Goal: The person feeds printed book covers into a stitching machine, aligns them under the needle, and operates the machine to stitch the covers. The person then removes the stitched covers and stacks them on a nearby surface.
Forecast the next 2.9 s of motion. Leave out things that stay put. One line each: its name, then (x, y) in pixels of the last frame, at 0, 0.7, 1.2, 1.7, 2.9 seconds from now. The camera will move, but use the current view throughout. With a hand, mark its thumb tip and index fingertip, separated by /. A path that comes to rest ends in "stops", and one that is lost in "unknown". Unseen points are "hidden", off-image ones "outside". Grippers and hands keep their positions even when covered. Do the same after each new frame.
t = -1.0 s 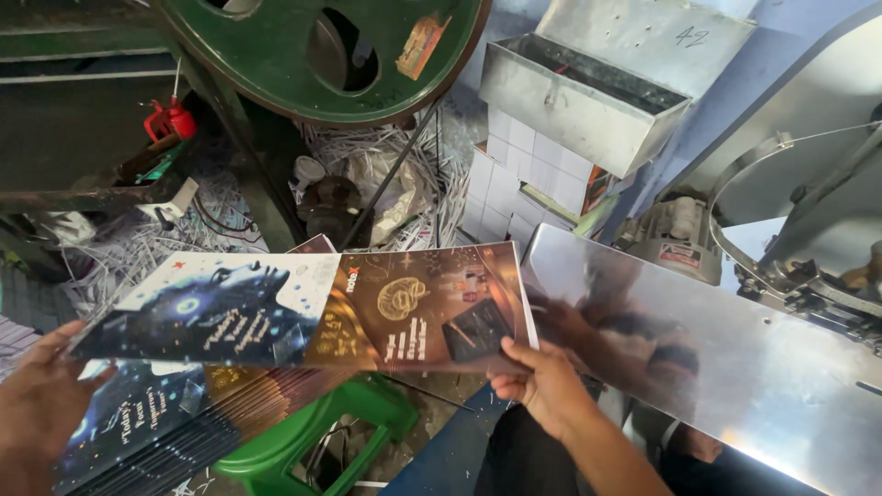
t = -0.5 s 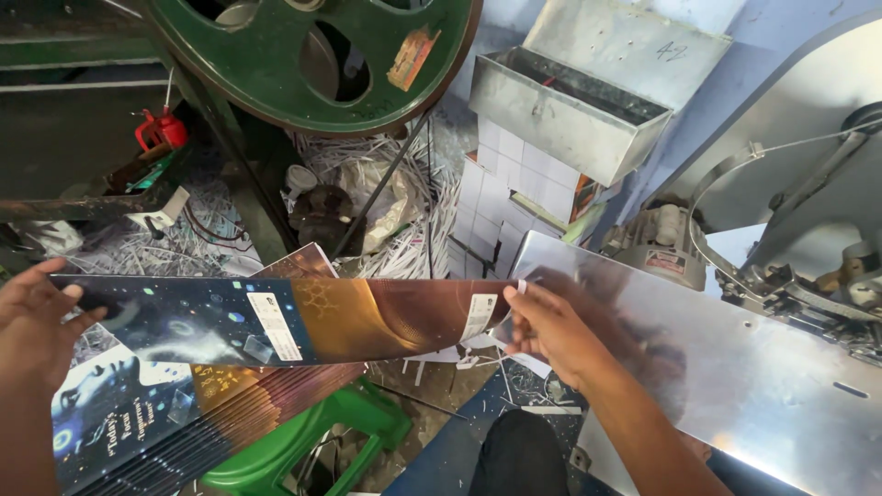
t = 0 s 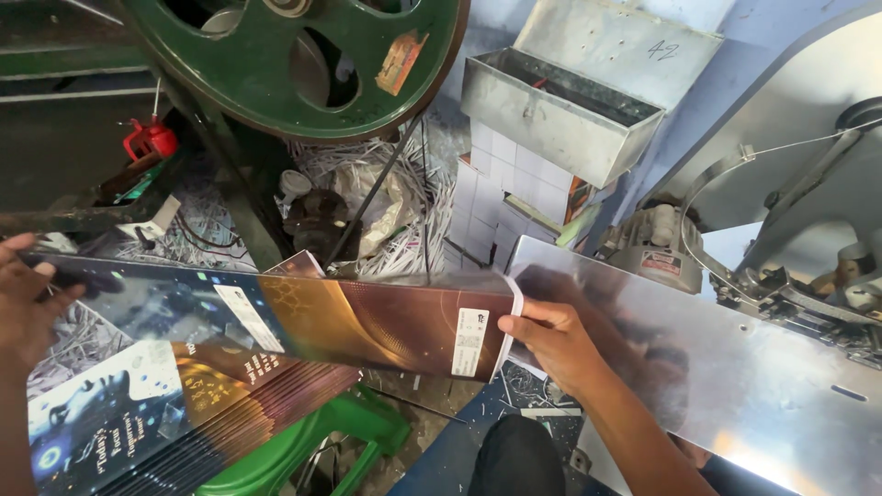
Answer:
folded blue and brown printed book cover with pages: (276, 314) (420, 221) (450, 258) (494, 281) (584, 327)
left hand: (43, 265)/(32, 241) (230, 134)/(225, 110) (298, 162)/(298, 139) (366, 187)/(368, 164) (449, 220)/(459, 201)
right hand: (508, 324)/(491, 306) (630, 299)/(620, 284) (638, 317)/(629, 307) (686, 319)/(682, 340) (832, 376)/(817, 394)

